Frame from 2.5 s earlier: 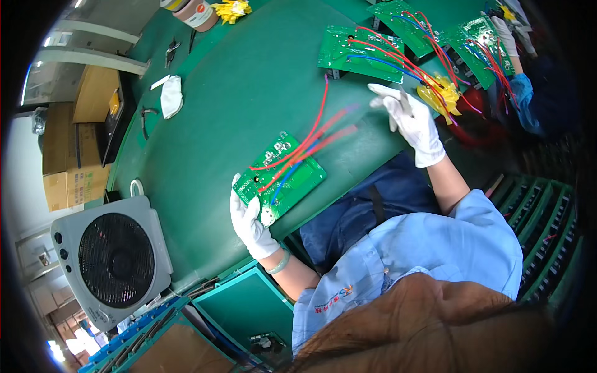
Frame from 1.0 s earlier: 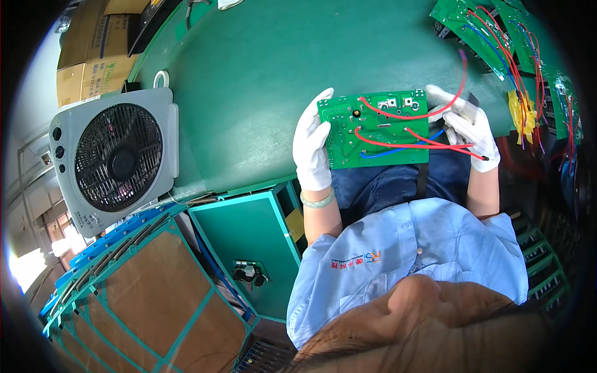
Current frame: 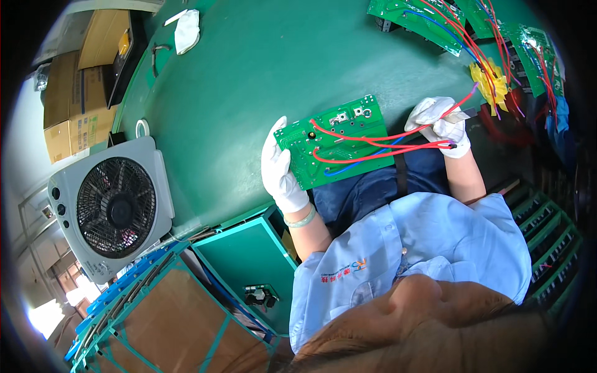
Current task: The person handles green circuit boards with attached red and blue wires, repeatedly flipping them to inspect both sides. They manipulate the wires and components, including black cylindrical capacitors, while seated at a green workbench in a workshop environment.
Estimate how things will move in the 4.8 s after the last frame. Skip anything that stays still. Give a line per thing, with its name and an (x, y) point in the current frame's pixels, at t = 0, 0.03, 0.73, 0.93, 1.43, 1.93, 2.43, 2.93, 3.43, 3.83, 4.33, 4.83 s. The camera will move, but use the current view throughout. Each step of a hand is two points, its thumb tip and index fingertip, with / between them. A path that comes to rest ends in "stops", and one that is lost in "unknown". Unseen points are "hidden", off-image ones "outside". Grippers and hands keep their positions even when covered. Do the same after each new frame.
green circuit board with red and blue wires: (334, 142) (335, 141) (334, 143) (336, 142) (336, 144) (337, 146) (335, 134) (337, 132) (336, 129) (322, 107) (326, 112) (323, 119)
flat metal blade with taped handle: (451, 118) (452, 119) (454, 116) (455, 108) (455, 106) (452, 104) (464, 87) (476, 92) (483, 131) (385, 76) stops
left hand: (283, 152)/(280, 120) (283, 152)/(280, 120) (283, 154)/(279, 123) (283, 154)/(281, 122) (287, 155)/(280, 124) (290, 156)/(278, 126) (272, 156)/(248, 139) (296, 152)/(281, 124) (287, 143)/(289, 133) (270, 128)/(271, 120) (277, 125)/(281, 121) (273, 132)/(280, 127)
right hand: (438, 131)/(424, 122) (439, 131)/(424, 122) (436, 128)/(419, 119) (435, 110)/(417, 95) (439, 108)/(419, 99) (437, 107)/(418, 104) (446, 77)/(422, 65) (460, 86)/(440, 77) (478, 107)/(449, 95) (366, 85)/(356, 69) (364, 90)/(361, 80) (364, 92)/(360, 83)

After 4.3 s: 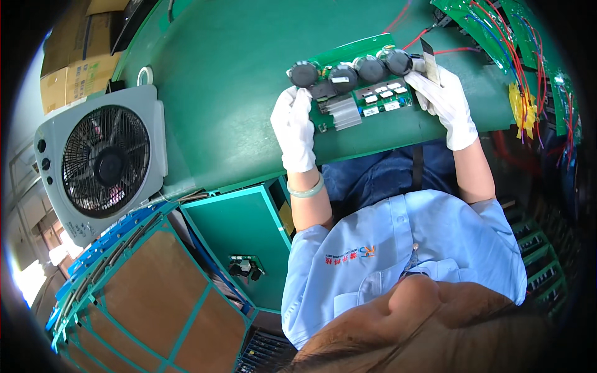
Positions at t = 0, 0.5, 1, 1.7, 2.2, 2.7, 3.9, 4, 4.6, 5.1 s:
green circuit board with red and blue wires: (356, 89) (354, 95) (353, 93) (354, 95) (352, 97) (352, 98) (363, 95) (360, 93) (348, 104) (374, 109)
flat metal blade with taped handle: (430, 63) (431, 67) (429, 67) (430, 69) (430, 76) (429, 77) (442, 87) (439, 98) (433, 109) (430, 171)
left hand: (303, 91)/(307, 88) (298, 97)/(305, 94) (294, 97)/(306, 92) (301, 101)/(308, 94) (299, 105)/(301, 93) (299, 107)/(299, 93) (309, 122)/(321, 112) (300, 120)/(310, 109) (278, 155)/(289, 97) (359, 144)/(315, 119)
right hand: (406, 75)/(402, 64) (407, 77)/(401, 67) (405, 76)/(398, 67) (407, 80)/(399, 71) (406, 86)/(400, 72) (404, 87)/(399, 72) (421, 89)/(414, 79) (426, 90)/(415, 82) (426, 108)/(424, 68) (425, 165)/(417, 125)

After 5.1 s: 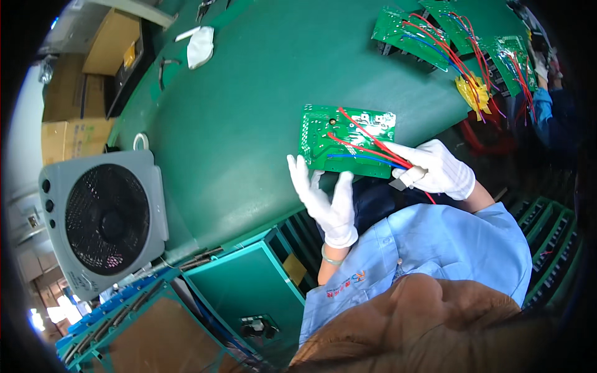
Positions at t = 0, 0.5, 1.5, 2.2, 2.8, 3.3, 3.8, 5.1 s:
green circuit board with red and blue wires: (348, 141) (399, 79) (370, 40) (361, 46) (388, 40) (387, 45) stops
green circuit board with red and blue wires: (412, 39) (412, 39) (407, 21) (408, 32) (427, 31) (424, 36) stops
green circuit board with red and blue wires: hidden outside outside outside outside outside outside (308, 146)
flat metal blade with taped handle: (409, 177) (428, 122) hidden hidden hidden hidden hidden (374, 106)
left hand: (341, 174)/(300, 159) (391, 102)/(358, 62) (371, 57)/(327, 30) (355, 62)/(319, 31) (387, 61)/(352, 31) (349, 49)/(334, 42) (358, 48)/(344, 40) (287, 173)/(254, 162)
right hand: (403, 174)/(386, 142) (418, 125)/(412, 94) (406, 50)/(417, 27) (407, 68)/(419, 43) (428, 63)/(438, 44) outside outside (357, 117)/(346, 93)

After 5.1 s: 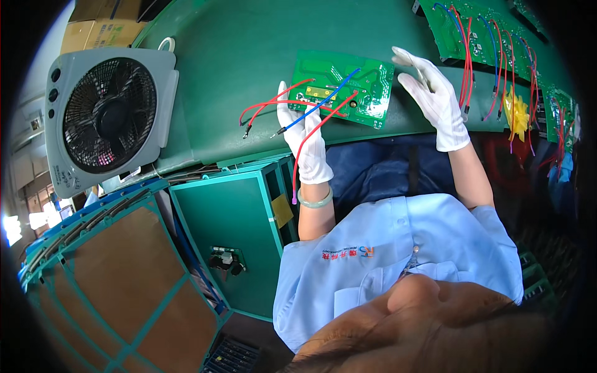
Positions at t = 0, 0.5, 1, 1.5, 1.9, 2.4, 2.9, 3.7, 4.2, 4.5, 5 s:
green circuit board with red and blue wires: (342, 88) (341, 90) (341, 89) (309, 74) (311, 70) (318, 109) (318, 110) (316, 112) (322, 107) (322, 112) (348, 100)
flat metal blade with taped handle: (422, 75) (443, 71) (447, 66) (429, 92) (413, 92) (376, 92) (374, 96) (349, 87) (403, 105) hidden hidden
strip of yellow tape: (320, 93) (320, 93) (320, 92) (299, 56) (300, 53) (327, 92) (327, 93) (335, 94) (390, 100) (538, 120) hidden
left hand: (312, 106)/(282, 85) (312, 109)/(273, 95) (356, 122)/(294, 102) (268, 90)/(225, 85) (329, 94)/(282, 64) (303, 126)/(257, 87) (306, 112)/(271, 81) (306, 115)/(273, 83) (297, 110)/(272, 82) (269, 97)/(271, 79) (314, 85)/(303, 69)
right hand: (401, 78)/(398, 52) (430, 66)/(425, 44) (432, 65)/(429, 41) (414, 89)/(399, 71) (396, 94)/(389, 68) (379, 101)/(379, 82) (377, 108)/(380, 91) (366, 94)/(347, 85) (415, 125)/(398, 96) (527, 138)/(542, 122) (516, 143)/(519, 131)

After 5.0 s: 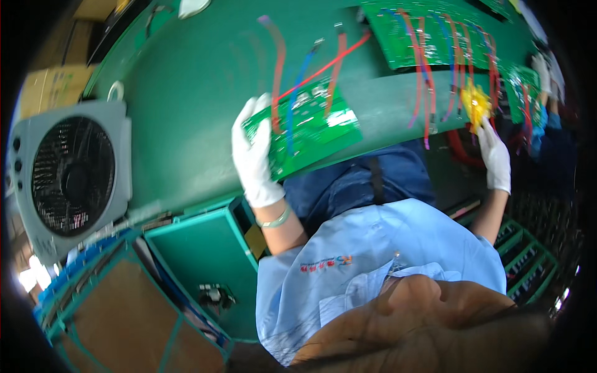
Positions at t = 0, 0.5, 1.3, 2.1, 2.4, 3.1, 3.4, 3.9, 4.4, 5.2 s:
green circuit board with red and blue wires: (303, 128) (311, 128) (293, 132) (293, 136) (293, 138) (294, 137) (293, 138) (292, 139) stops
flat metal blade with taped handle: hidden hidden (387, 92) (375, 97) (372, 95) (360, 104) (356, 105) (359, 103) (366, 98) (386, 95)
left hand: (265, 119)/(252, 102) (261, 125)/(257, 102) (237, 137)/(232, 115) (233, 146)/(234, 119) (233, 146)/(236, 120) (234, 146)/(236, 119) (231, 149)/(233, 120) (214, 158)/(236, 120) (205, 164)/(240, 115) (213, 152)/(243, 111)
right hand: (480, 130)/(483, 118) (485, 133)/(502, 112) (370, 100)/(363, 79) (360, 109)/(350, 92) (359, 110)/(352, 87) (361, 117)/(355, 101) (358, 120)/(353, 103) (360, 118)/(355, 102) (365, 112)/(361, 98) (378, 108)/(372, 86)

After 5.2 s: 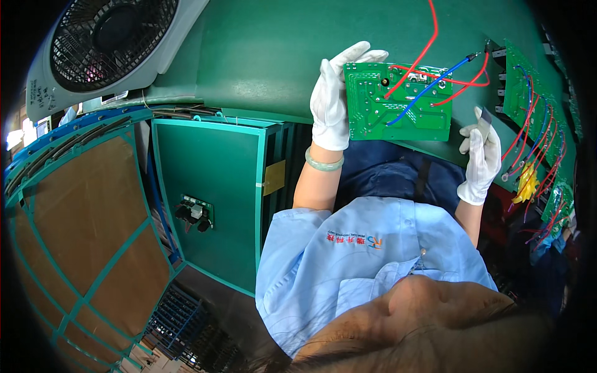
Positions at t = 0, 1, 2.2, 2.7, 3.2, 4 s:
green circuit board with red and blue wires: (398, 103) (398, 91) (406, 110) (413, 116) (392, 118) (394, 119)
flat metal blade with taped handle: (483, 125) (424, 161) (455, 130) (410, 155) (403, 156) (406, 160)
left hand: (320, 61)/(363, 46) (369, 62)/(359, 36) (380, 91)/(372, 52) (379, 112)/(367, 75) (363, 142)/(335, 111) (361, 144)/(337, 112)
right hand: (472, 129)/(475, 110) (437, 147)/(426, 121) (438, 136)/(455, 98) (411, 171)/(423, 146) (402, 170)/(417, 149) (409, 173)/(419, 154)

